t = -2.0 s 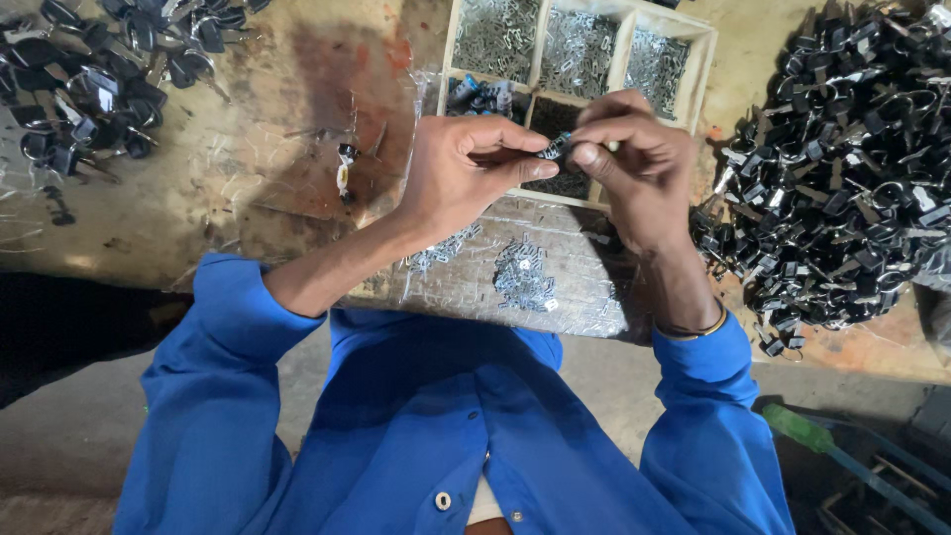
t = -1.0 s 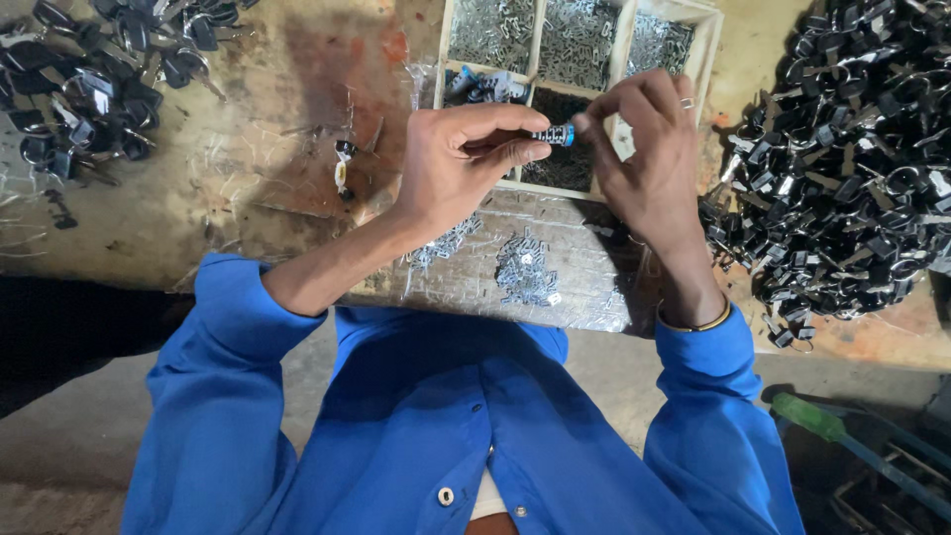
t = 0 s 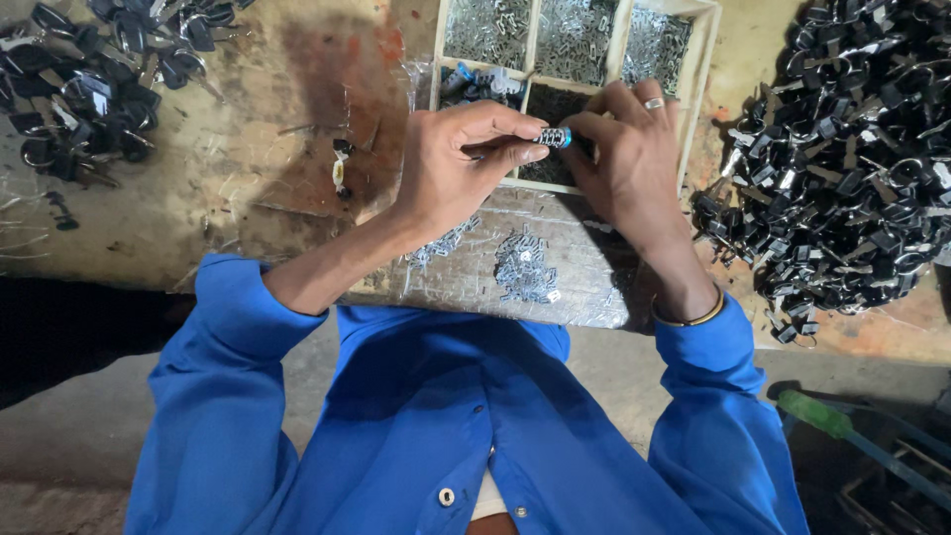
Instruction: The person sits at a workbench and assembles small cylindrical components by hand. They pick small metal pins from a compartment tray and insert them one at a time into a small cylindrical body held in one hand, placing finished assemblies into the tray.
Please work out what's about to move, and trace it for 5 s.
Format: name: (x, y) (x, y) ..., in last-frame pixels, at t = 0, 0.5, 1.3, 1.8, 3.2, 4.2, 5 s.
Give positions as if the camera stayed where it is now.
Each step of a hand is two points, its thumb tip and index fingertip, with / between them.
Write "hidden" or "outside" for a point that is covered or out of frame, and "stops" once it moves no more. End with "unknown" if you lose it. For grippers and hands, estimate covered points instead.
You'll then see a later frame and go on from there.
blue-tipped lock cylinder: (551, 137) (547, 139) (547, 143) (550, 139) (490, 332) (436, 336) (414, 320)
left hand: (536, 147)/(536, 128) (537, 147)/(535, 131) (537, 152)/(537, 139) (533, 149)/(531, 140) (481, 345)/(474, 327) (429, 344)/(428, 330) (407, 336)/(398, 320)
right hand: (573, 135)/(570, 123) (567, 130)/(563, 125) (562, 139)/(556, 128) (598, 126)/(582, 100) (538, 363)/(542, 357) (446, 345)/(443, 336) (444, 351)/(458, 305)

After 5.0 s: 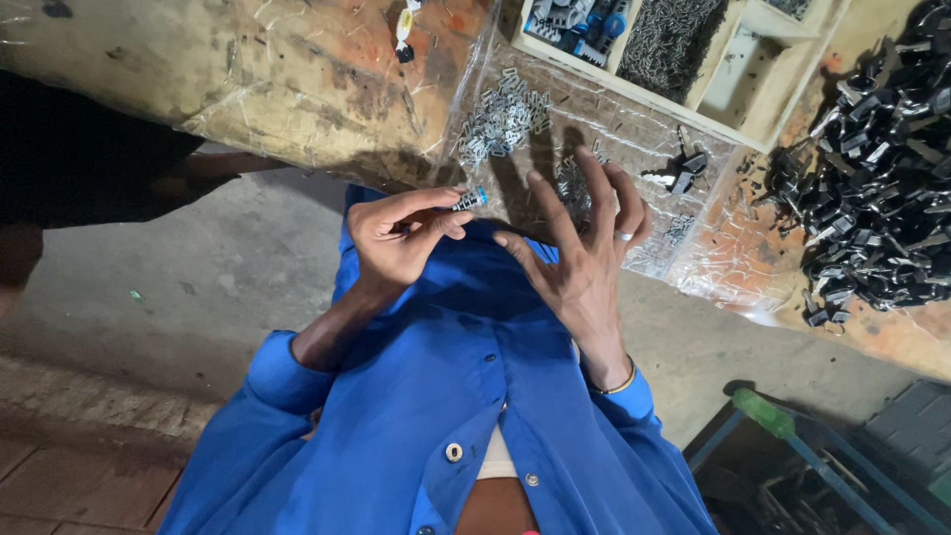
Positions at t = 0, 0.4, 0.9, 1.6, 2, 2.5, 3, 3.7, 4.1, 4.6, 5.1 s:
blue-tipped lock cylinder: (470, 201) (490, 209) (496, 212) (472, 200) (476, 203) (537, 233) (549, 247) (525, 231) stops
left hand: (457, 218)/(452, 196) (471, 222)/(473, 205) (479, 228)/(479, 209) (458, 219)/(454, 202) (466, 221)/(460, 205) (516, 243)/(523, 229) (532, 260)/(534, 245) (510, 244)/(508, 225) (509, 242)/(506, 226) stops
right hand: (500, 240)/(532, 185) (521, 244)/(523, 235) (507, 228)/(522, 210) (483, 238)/(514, 169) (506, 243)/(507, 222) (558, 246)/(571, 237) (567, 266)/(575, 250) (609, 281)/(676, 243) (612, 279)/(663, 251) (575, 268)/(585, 262) (525, 247)/(538, 233)

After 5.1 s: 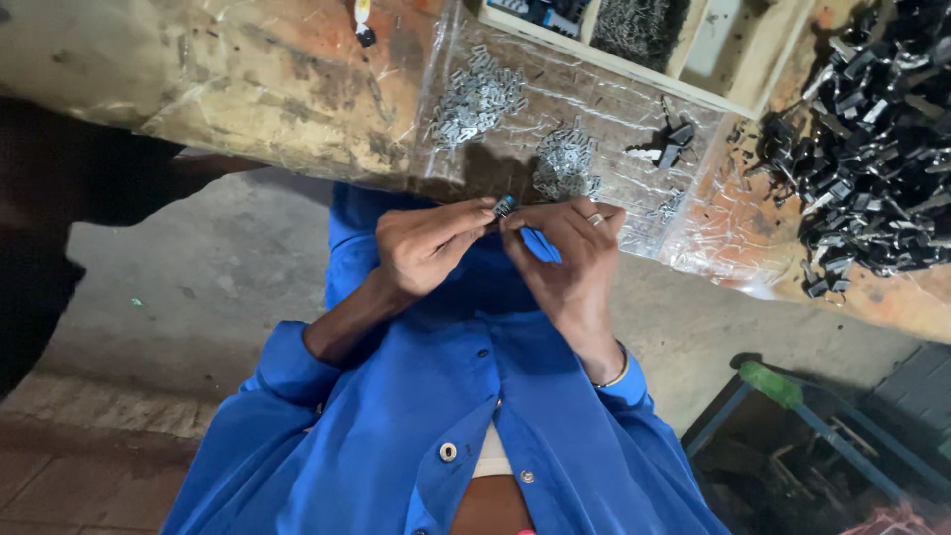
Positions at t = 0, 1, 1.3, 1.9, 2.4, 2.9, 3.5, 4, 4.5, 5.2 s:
blue-tipped lock cylinder: (502, 208) (498, 212) (507, 232) (497, 219) (501, 219) (533, 266) (521, 216) (537, 234) hidden hidden
bunch of black-headed keys: (670, 144) (670, 144) (670, 144) (670, 144) (670, 144) (670, 144) (625, 233) (589, 240) hidden hidden
left hand: (481, 224)/(483, 208) (479, 229)/(480, 212) (489, 248)/(492, 238) (477, 230)/(478, 216) (485, 235)/(486, 221) (524, 269)/(534, 253) (517, 216)/(526, 197) (532, 246)/(531, 217) (535, 233)/(531, 194) (562, 197)/(570, 150)
right hand: (503, 229)/(515, 214) (505, 232)/(521, 206) (511, 255)/(520, 240) (532, 237)/(539, 233) (503, 237)/(522, 232) (551, 251)/(571, 227) (616, 239)/(633, 219) (564, 244)/(565, 226) outside (788, 182)/(803, 176)

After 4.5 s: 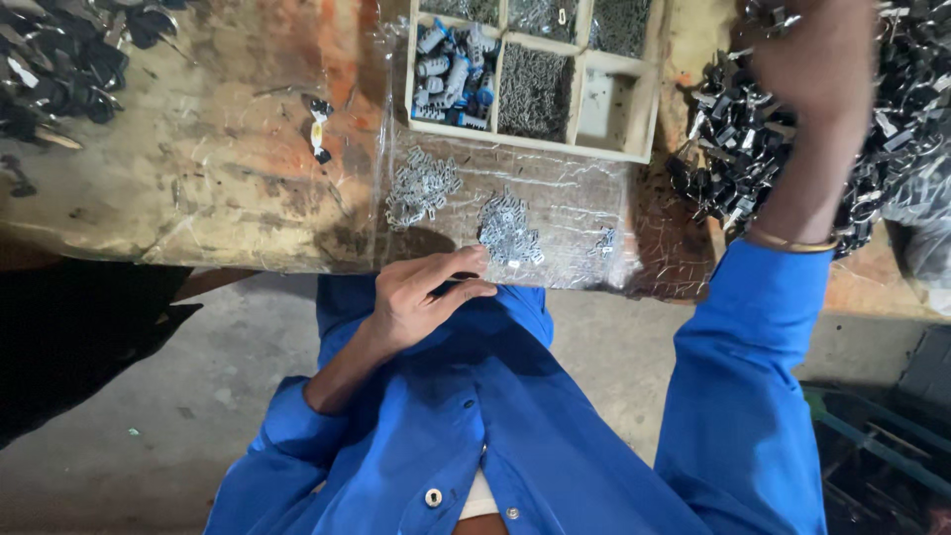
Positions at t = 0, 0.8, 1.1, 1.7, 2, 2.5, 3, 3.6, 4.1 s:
bunch of black-headed keys: hidden (691, 182) (685, 181) (709, 182) (695, 195) (617, 178) (593, 155) stops
left hand: (491, 287)/(479, 254) (502, 252)/(498, 214) (489, 123)/(494, 87) (513, 82)/(511, 60) (546, 43)/(575, 23) (539, 76)/(543, 49) (533, 57)/(536, 23) (541, 55)/(537, 26) (541, 62)/(535, 40)
right hand: (752, 21)/outside (701, 206)/(711, 199) (673, 206)/(691, 175) (696, 184)/(711, 187) (681, 178)/(688, 196) (595, 150)/(602, 132) (558, 61)/(563, 44) (566, 45)/(557, 33) (556, 40)/(553, 24)

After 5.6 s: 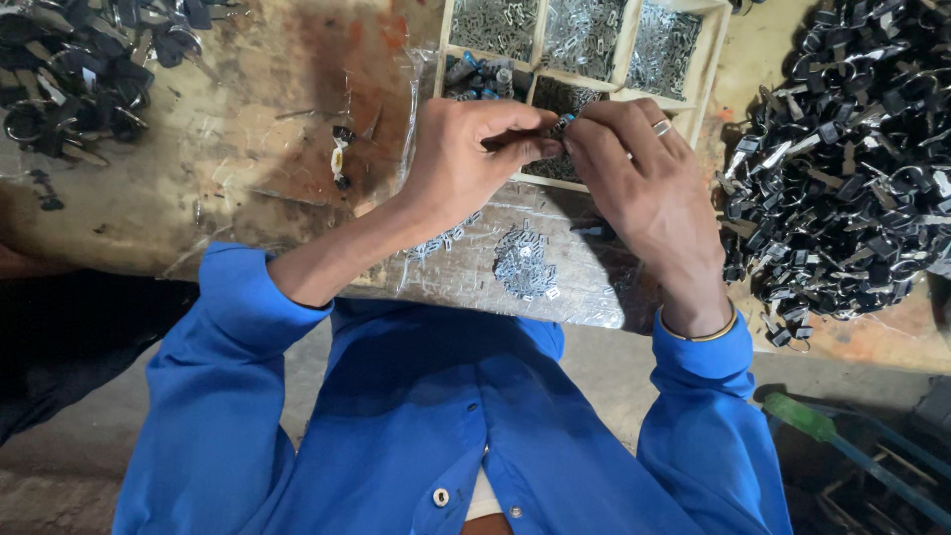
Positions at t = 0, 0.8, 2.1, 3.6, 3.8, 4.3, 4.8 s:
left hand: (553, 146)/(547, 120) (554, 154)/(552, 128) (551, 142)/(553, 112) (545, 149)/(544, 133) (546, 148)/(544, 132) (543, 156)/(535, 140) (542, 156)/(534, 140)
right hand: (569, 147)/(576, 126) (561, 137)/(560, 124) (606, 115)/(607, 107) (573, 141)/(570, 126) (570, 140)/(570, 124) (583, 131)/(588, 109) (594, 134)/(600, 126)

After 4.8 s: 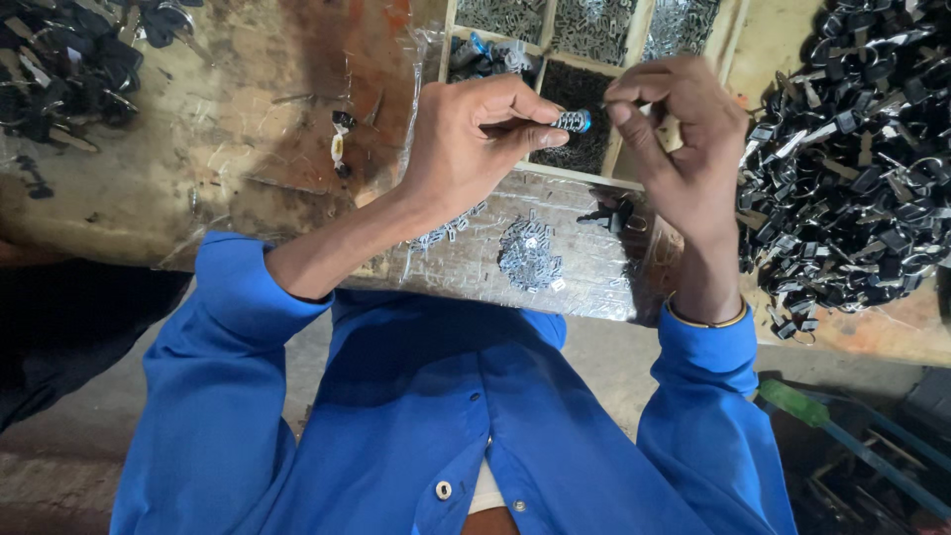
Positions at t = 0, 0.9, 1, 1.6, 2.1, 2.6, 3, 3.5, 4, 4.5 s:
blue-tipped lock cylinder: (571, 120) (572, 120) (572, 119) (533, 196) (495, 310) (501, 312) (501, 320) (499, 329) (481, 308) (481, 309)
left hand: (558, 134)/(550, 117) (559, 134)/(550, 121) (560, 130)/(553, 116) (516, 207)/(508, 191) (487, 319)/(484, 298) (490, 325)/(486, 307) (491, 333)/(490, 324) (491, 340)/(487, 324) (474, 323)/(466, 302) (468, 324)/(467, 312)
right hand: (615, 109)/(622, 101) (628, 131)/(623, 114) (642, 175)/(644, 161) (591, 313)/(618, 292) (549, 345)/(553, 342) (514, 322)/(529, 311) (509, 332)/(514, 324) (524, 343)/(523, 329) (511, 332)/(515, 328) (489, 329)/(498, 320)

